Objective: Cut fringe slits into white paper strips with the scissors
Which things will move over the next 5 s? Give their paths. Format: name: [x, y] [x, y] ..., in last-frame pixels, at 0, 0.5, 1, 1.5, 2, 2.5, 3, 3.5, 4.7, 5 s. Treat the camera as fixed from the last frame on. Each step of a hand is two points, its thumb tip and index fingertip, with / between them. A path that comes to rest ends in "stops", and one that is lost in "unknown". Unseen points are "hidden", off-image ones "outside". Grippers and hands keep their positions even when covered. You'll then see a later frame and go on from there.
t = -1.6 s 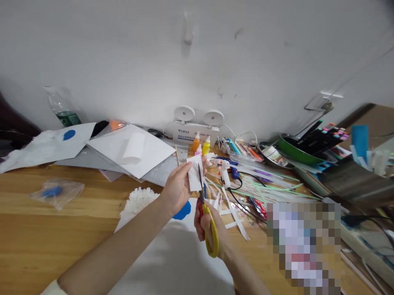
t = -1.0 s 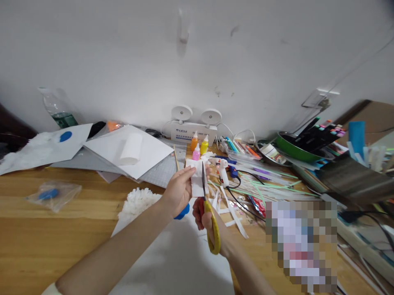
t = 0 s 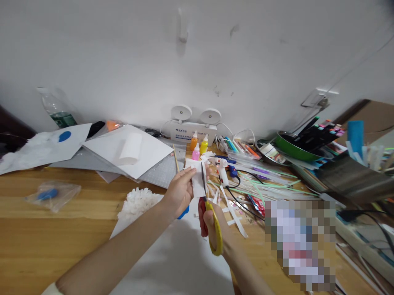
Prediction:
white paper strip: [198, 177] [198, 177] [191, 173] [190, 173] [195, 177] [197, 179] [197, 178] [197, 178] [189, 171] [179, 166]
left hand: [198, 169]/[205, 164] [197, 167]/[205, 162] [189, 161]/[196, 154] [189, 161]/[198, 154] [196, 166]/[206, 162] [200, 169]/[209, 167] [199, 169]/[207, 163] [198, 169]/[206, 162] [189, 162]/[198, 158] [178, 154]/[186, 149]
right hand: [206, 211]/[202, 221] [205, 208]/[203, 221] [199, 210]/[197, 224] [205, 214]/[188, 216] [204, 209]/[192, 214] [202, 210]/[191, 214] [204, 208]/[199, 222] [199, 207]/[202, 224] [205, 210]/[189, 217] [208, 210]/[190, 221]

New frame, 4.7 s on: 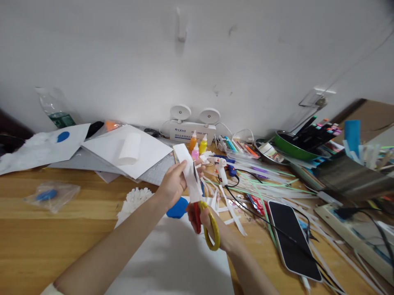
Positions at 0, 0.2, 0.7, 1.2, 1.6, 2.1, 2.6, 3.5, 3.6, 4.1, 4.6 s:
red and yellow scissors: [201, 207] [201, 207] [323, 234] [342, 242] [260, 272] [211, 252] [205, 245] [209, 235] [209, 234] [212, 238] [210, 239]
white paper strip: [188, 170] [179, 166] [181, 166] [187, 169] [194, 180] [197, 189] [198, 191] [204, 203] [204, 204] [205, 201] [202, 199]
left hand: [189, 162]/[197, 158] [177, 154]/[186, 149] [183, 155]/[190, 149] [191, 160]/[199, 153] [196, 165]/[207, 162] [201, 173]/[212, 170] [204, 177]/[214, 173] [211, 185]/[221, 179] [212, 186]/[222, 180] [212, 186]/[223, 179] [209, 183]/[219, 174]
right hand: [205, 210]/[188, 217] [208, 209]/[189, 221] [315, 232]/[288, 233] [339, 242]/[302, 239] [268, 282]/[232, 269] [204, 260]/[190, 258] [212, 263]/[187, 253] unknown

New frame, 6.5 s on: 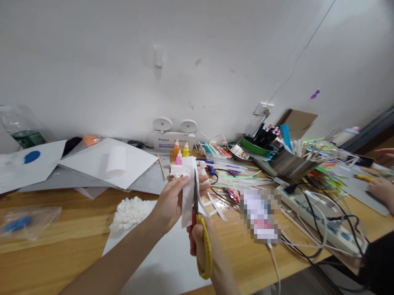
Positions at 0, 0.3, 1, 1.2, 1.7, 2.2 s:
left hand: [191, 177]/[201, 172] [189, 176]/[199, 170] [191, 177]/[202, 174] [195, 181]/[205, 177] [197, 182]/[208, 178] [193, 178]/[204, 174]
right hand: [195, 223]/[189, 231] [193, 223]/[187, 233] [208, 231]/[183, 231] [208, 227]/[187, 223] [199, 226]/[188, 227] [201, 225]/[192, 238]

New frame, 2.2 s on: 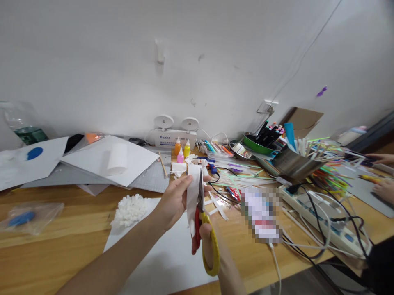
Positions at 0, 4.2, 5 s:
white paper strip: [193, 196] [197, 203] [197, 203]
left hand: [195, 176]/[205, 173] [202, 183]/[214, 182] [202, 185]/[211, 187]

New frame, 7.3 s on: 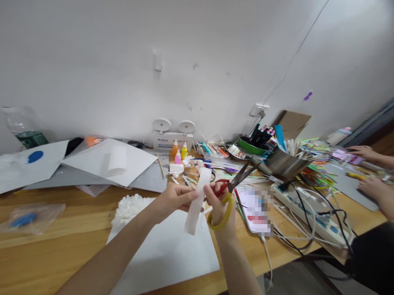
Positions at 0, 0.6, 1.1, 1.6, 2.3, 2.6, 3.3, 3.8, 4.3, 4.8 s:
red and yellow scissors: [228, 191] [213, 210] [207, 213] [197, 205] [184, 194] [173, 193] [181, 196] [182, 197] stops
white paper strip: [198, 201] [172, 201] [218, 273] [189, 270] [160, 159] [160, 160] [174, 165] [175, 166] [175, 167] [175, 169]
left hand: [198, 192]/[205, 198] [170, 201]/[176, 202] outside [183, 261]/[183, 271] [158, 156]/[158, 161] [158, 156]/[158, 159] [172, 163]/[172, 166] [174, 164]/[172, 166] [173, 163]/[173, 165] [172, 162]/[176, 160]
right hand: [205, 186]/[216, 194] [192, 213]/[199, 206] [188, 220]/[197, 208] unknown

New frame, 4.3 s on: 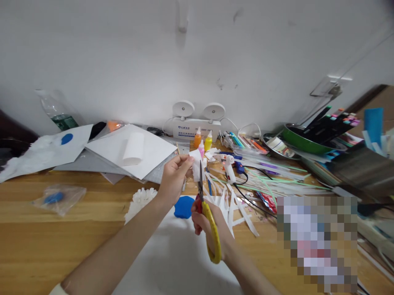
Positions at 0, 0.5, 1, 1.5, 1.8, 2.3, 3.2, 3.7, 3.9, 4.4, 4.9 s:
white paper strip: [196, 164] [197, 166] [194, 167] [191, 167] [190, 165] [190, 166] [186, 168] [190, 169] [191, 169] [192, 171] [194, 172]
left hand: [194, 158]/[194, 161] [193, 157]/[199, 154] [191, 156]/[199, 153] [190, 155]/[197, 149] [189, 157]/[195, 147] [187, 156]/[194, 146] [186, 156]/[193, 147] [189, 156]/[199, 149] [191, 156]/[198, 149] [193, 158]/[198, 148] [194, 159]/[206, 153]
right hand: [193, 215]/[193, 215] [193, 216]/[193, 217] [191, 219]/[192, 221] [190, 219]/[191, 222] [190, 218]/[192, 223] [190, 217]/[193, 224] [187, 209]/[193, 220] [194, 209]/[192, 216] [193, 210]/[192, 216] [194, 207]/[192, 216] [199, 208]/[195, 223]

